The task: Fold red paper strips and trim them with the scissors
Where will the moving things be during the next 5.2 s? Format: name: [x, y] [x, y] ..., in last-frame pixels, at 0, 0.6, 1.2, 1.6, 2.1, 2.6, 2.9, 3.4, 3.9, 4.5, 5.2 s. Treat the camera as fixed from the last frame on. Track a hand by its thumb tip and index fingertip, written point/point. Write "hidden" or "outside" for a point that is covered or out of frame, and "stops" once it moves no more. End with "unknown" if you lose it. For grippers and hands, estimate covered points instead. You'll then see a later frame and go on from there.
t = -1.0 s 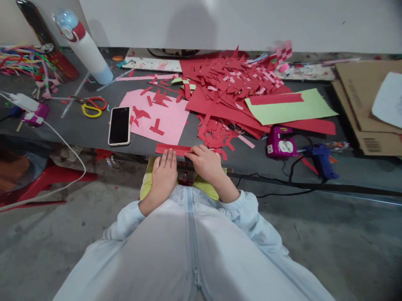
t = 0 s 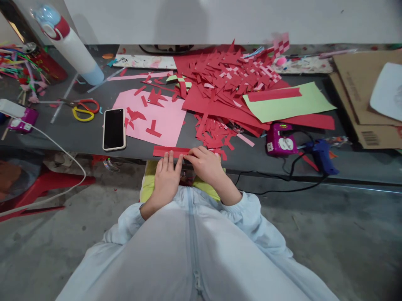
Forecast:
left hand: [177, 171]/[181, 156] [176, 172]/[181, 156] [177, 172]/[181, 156] [177, 172]/[181, 156] [178, 172]/[181, 156] [182, 173]/[184, 158] [181, 172]/[185, 160] [177, 170]/[178, 156] [177, 171]/[182, 156] [178, 172]/[183, 156] [179, 171]/[192, 155]
right hand: [190, 159]/[186, 159] [191, 158]/[185, 158] [191, 159]/[185, 158] [191, 159]/[185, 158] [191, 158]/[185, 158] [191, 158]/[185, 158] [190, 159]/[185, 158] [195, 158]/[189, 159] [204, 159]/[199, 159] stops

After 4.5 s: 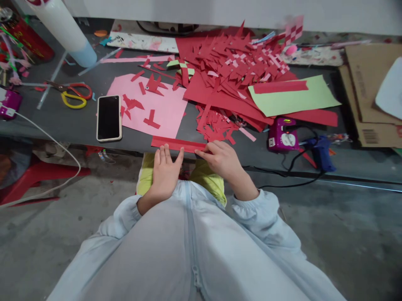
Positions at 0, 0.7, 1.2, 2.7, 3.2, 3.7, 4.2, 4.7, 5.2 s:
left hand: [176, 165]/[181, 149] [177, 164]/[191, 149] [186, 167]/[189, 149] [189, 164]/[201, 151] [191, 164]/[204, 151] [193, 161]/[211, 152] [193, 163]/[208, 151] [176, 164]/[182, 148] [161, 163]/[166, 146]
right hand: [202, 153]/[195, 153] [202, 154]/[197, 153] [210, 155]/[207, 155] [219, 155]/[214, 155] [217, 155]/[212, 157] [226, 159]/[222, 159] [217, 162]/[212, 152] [215, 161]/[212, 152] [203, 160]/[201, 151]

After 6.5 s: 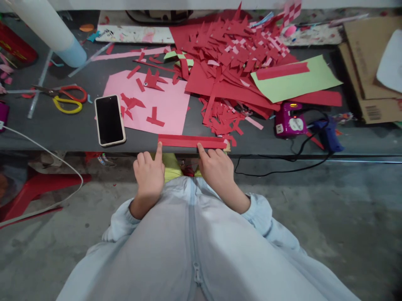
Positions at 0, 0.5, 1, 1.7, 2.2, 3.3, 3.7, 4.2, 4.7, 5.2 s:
left hand: [159, 163]/[159, 143] [159, 162]/[159, 143] [164, 153]/[160, 143] [166, 151]/[168, 142] [164, 155]/[166, 150] [176, 154]/[172, 147] [176, 154]/[172, 149] [171, 156]/[174, 148] [166, 157]/[168, 152] [165, 156]/[168, 149]
right hand: [203, 158]/[200, 145] [221, 158]/[219, 146] [226, 151]/[225, 144] [209, 148]/[205, 145] [213, 155]/[205, 150] [214, 152]/[207, 150] [214, 152]/[211, 152] [221, 155]/[215, 155] [222, 154]/[215, 156] [217, 154]/[212, 151]

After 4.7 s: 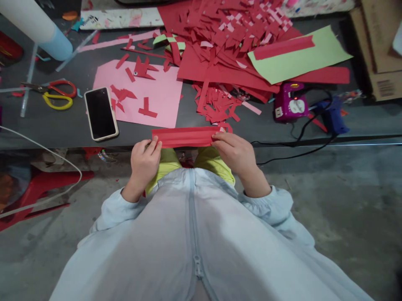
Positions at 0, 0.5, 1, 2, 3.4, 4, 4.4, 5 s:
left hand: [160, 150]/[162, 145] [159, 148]/[161, 141] [160, 146]/[162, 140] [173, 137]/[162, 133] [155, 138]/[145, 134] stops
right hand: [216, 144]/[210, 146] [212, 143]/[207, 140] [197, 140]/[195, 141] [182, 135]/[194, 131] [206, 133]/[219, 133] [206, 133]/[218, 134] [206, 134]/[217, 134] [191, 135]/[195, 134]

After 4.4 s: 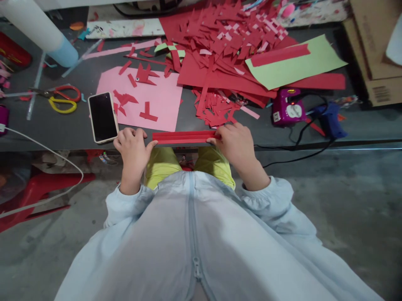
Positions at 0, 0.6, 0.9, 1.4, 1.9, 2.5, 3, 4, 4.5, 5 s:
left hand: [155, 142]/[144, 137] [156, 141]/[145, 136] [157, 144]/[163, 136] [162, 156]/[165, 141] [171, 157]/[173, 142] [159, 157]/[158, 141] [173, 154]/[175, 136] [183, 156]/[190, 140] [179, 158]/[183, 142] [163, 160]/[167, 149]
right hand: [206, 137]/[217, 138] [191, 139]/[195, 137] [189, 140]/[184, 140] [193, 149]/[185, 143] [194, 152]/[185, 142] [218, 153]/[205, 144] [210, 141]/[202, 138] [210, 145]/[202, 134] [217, 142]/[210, 130] [217, 142]/[209, 131]

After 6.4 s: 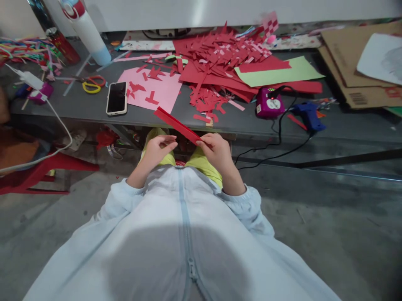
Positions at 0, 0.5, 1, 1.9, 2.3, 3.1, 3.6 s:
creased red paper strip: [180, 127] [177, 125] [192, 109] [171, 26] [172, 48] [173, 67] [180, 63]
left hand: [177, 143]/[176, 138] [183, 146]/[182, 148] unknown
right hand: [197, 141]/[195, 145] [194, 144]/[194, 150] [202, 132]/[202, 138] [176, 41]/[177, 61] [174, 37]/[176, 57] [173, 57]/[177, 67] [180, 57]/[180, 66]

